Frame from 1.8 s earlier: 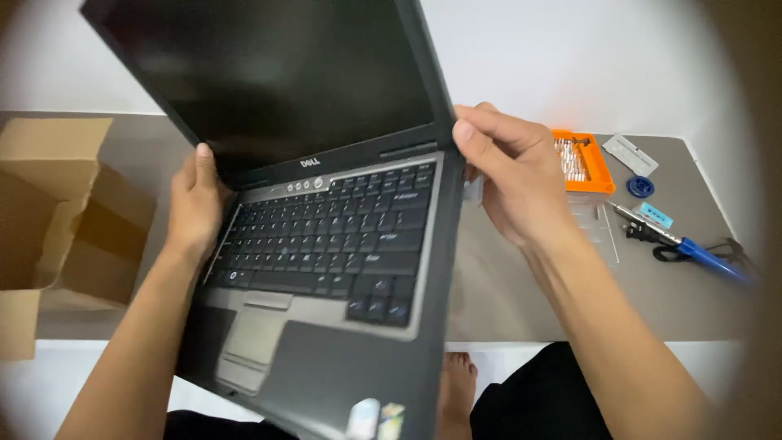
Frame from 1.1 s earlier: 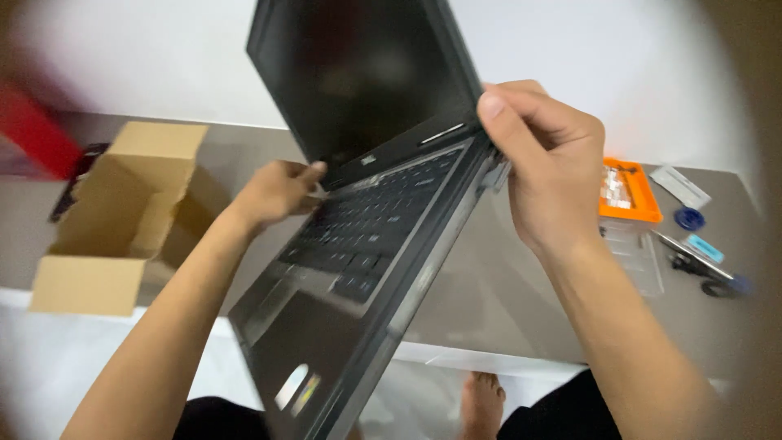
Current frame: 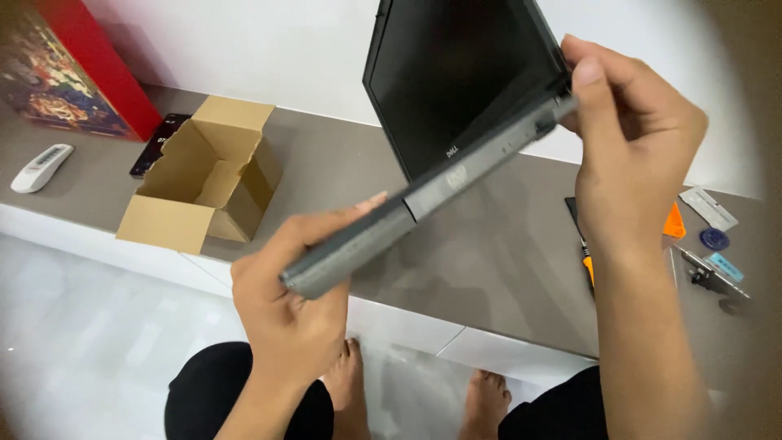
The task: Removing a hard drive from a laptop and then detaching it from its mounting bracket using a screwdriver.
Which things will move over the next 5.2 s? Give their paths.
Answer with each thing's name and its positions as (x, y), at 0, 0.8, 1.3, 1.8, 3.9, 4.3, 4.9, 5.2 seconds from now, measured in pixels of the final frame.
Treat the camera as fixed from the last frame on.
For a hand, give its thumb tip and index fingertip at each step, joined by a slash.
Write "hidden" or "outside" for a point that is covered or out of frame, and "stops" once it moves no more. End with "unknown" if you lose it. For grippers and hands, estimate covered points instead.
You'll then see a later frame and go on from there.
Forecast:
gray Dell laptop: (446, 165) (356, 202) (339, 203) (340, 199) (360, 196) (355, 200) (356, 180) (355, 184)
left hand: (332, 249)/(367, 223) (280, 174)/(298, 173) (276, 176)/(294, 165) (301, 207)/(310, 186) (305, 263)/(304, 264) (323, 288)/(317, 283) (261, 265)/(293, 234) (264, 266)/(290, 235)
right hand: (584, 65)/(566, 49) (323, 179)/(314, 95) (317, 165)/(317, 102) (333, 157)/(318, 95) unknown

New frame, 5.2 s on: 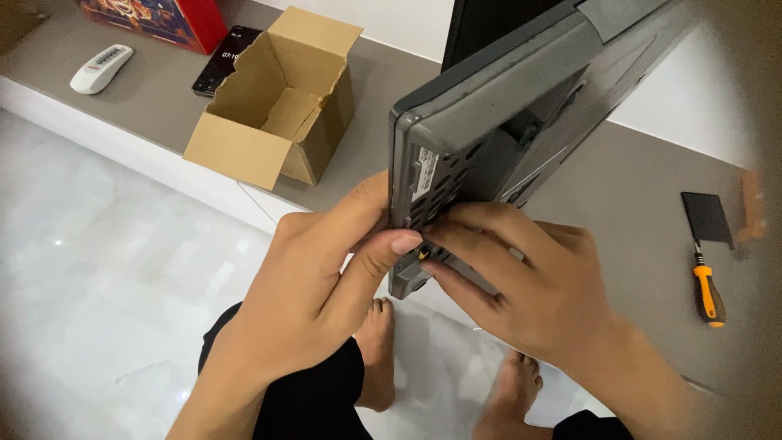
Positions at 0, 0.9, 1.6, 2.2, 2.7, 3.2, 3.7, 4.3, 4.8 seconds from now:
gray Dell laptop: (525, 141) (523, 142) (519, 142) (513, 145) (507, 150) (511, 135) (613, 157) (764, 212) (693, 168)
left hand: (404, 232)/(425, 195) (407, 233)/(414, 205) (417, 257)/(405, 251) (432, 276)/(429, 261) (450, 274)/(436, 243) (445, 205)/(418, 241) (468, 346)/(488, 241) (519, 326)/(467, 187) (642, 10)/outside
right hand: (429, 250)/(436, 231) (443, 256)/(450, 242) (464, 252)/(472, 228) (492, 246)/(502, 218) (480, 233)/(495, 227) (503, 228)/(519, 219) (637, 223)/(701, 75) (732, 276)/(775, 228) outside

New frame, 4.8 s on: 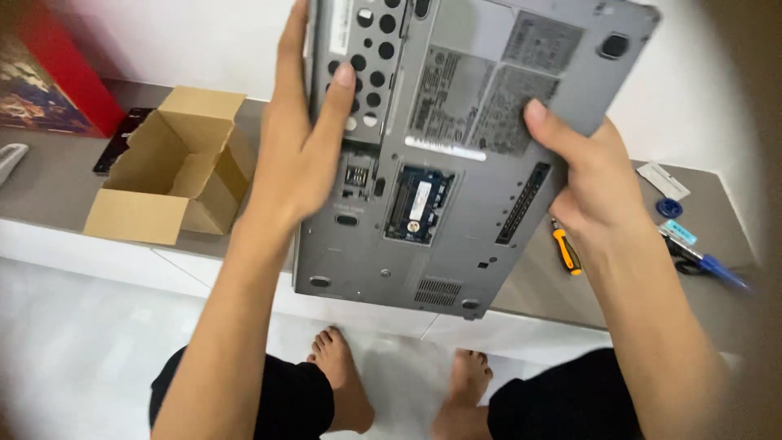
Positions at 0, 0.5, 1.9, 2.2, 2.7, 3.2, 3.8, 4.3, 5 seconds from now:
gray Dell laptop: (446, 153) (444, 174) (414, 162) (414, 159) (418, 156) (417, 160) (409, 193) (397, 195) (410, 187)
left hand: (339, 65)/outside (375, 95)/(391, 90) (337, 113)/(346, 105) (333, 106)/(334, 92) (325, 104)/(325, 89) (330, 113)/(321, 103) (294, 143)/(313, 169) (313, 164)/(313, 188) (317, 172)/(316, 171)
right hand: (531, 110)/(523, 74) (500, 116)/(492, 117) (474, 185)/(468, 167) (478, 183)/(471, 159) (491, 188)/(486, 159) (490, 168)/(481, 152) (434, 154)/(441, 142) (409, 152)/(436, 156) (465, 270)/(456, 210)

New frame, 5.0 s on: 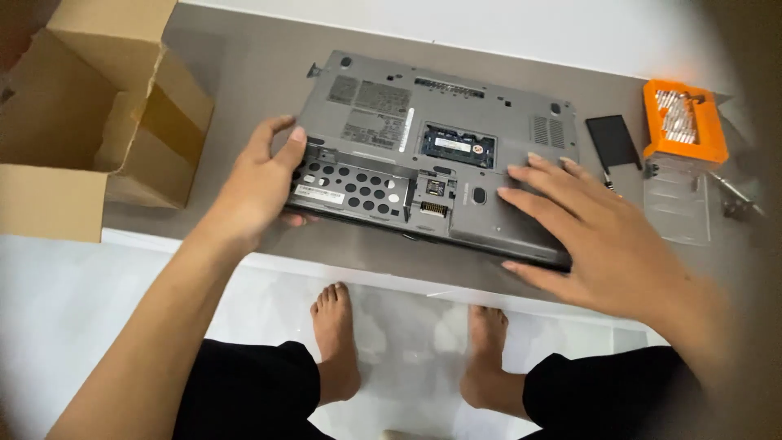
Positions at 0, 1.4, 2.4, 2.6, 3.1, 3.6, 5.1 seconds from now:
gray Dell laptop: (434, 153) (475, 123) (507, 128) (508, 126) (517, 125) (516, 123) (460, 161)
left hand: (301, 131)/(300, 124) (407, 169)/(402, 168) (454, 153)/(455, 176) (456, 151)/(448, 178) (454, 157)/(449, 183) (453, 153)/(444, 178) (410, 248)/(397, 244)
right hand: (507, 269)/(501, 189) (571, 198)/(597, 147) (642, 168)/(668, 111) (623, 179)/(670, 119) (551, 176)/(568, 170) (559, 169)/(571, 168) (430, 251)/(437, 243)

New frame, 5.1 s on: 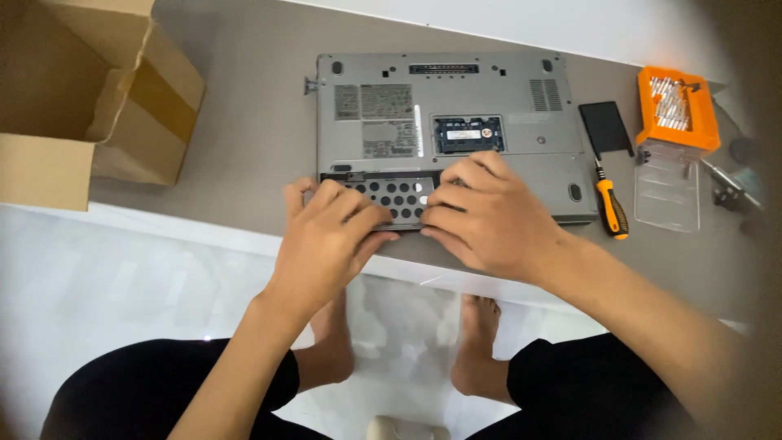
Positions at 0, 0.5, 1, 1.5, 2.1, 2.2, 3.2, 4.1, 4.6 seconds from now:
gray Dell laptop: (450, 141) (447, 137) (447, 136) (446, 139) (428, 129) (428, 129) (416, 143) (412, 141) (408, 137)
hard drive with mounting bracket: hidden hidden hidden hidden hidden hidden hidden (519, 257) (537, 243)
left hand: (398, 227)/(385, 222) (383, 234)/(385, 223) (378, 234)/(375, 224) (377, 236)/(373, 226) (328, 201)/(331, 195) (375, 216)/(372, 190) (489, 275)/(515, 216) (483, 272)/(507, 212) (484, 270)/(510, 209)
right hand: (418, 229)/(425, 221) (421, 223)/(423, 224) (404, 222)/(413, 224) (403, 221)/(412, 225) (541, 251)/(561, 198) (538, 254)/(560, 215) (511, 264)/(529, 249) (517, 246)/(527, 240) (562, 253)/(580, 262)

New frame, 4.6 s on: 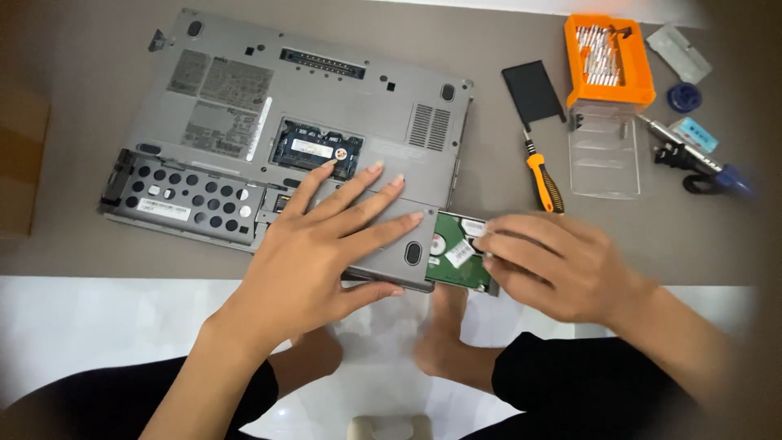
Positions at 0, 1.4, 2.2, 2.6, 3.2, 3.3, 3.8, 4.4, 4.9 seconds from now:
gray Dell laptop: (291, 147) (269, 161) stops
hard drive with mounting bracket: (459, 251) (409, 159) (384, 148) (376, 178) (374, 161) (369, 147) (367, 128) (377, 154) (394, 154)
left hand: (405, 289)/(421, 218) (381, 103)/(421, 161) (402, 190)/(369, 92) (371, 168)/(379, 143) (358, 167)/(343, 159) (357, 165)/(339, 154) (366, 116)/(365, 148) (390, 209)/(372, 83) (369, 169)/(363, 138)
right hand: (487, 259)/(506, 267) (461, 112)/(447, 92) (437, 144)/(434, 113) (432, 146)/(423, 113) (438, 132)/(412, 101) (438, 134)/(423, 94) (445, 134)/(428, 97) (450, 137)/(427, 102) (469, 152)/(465, 98)

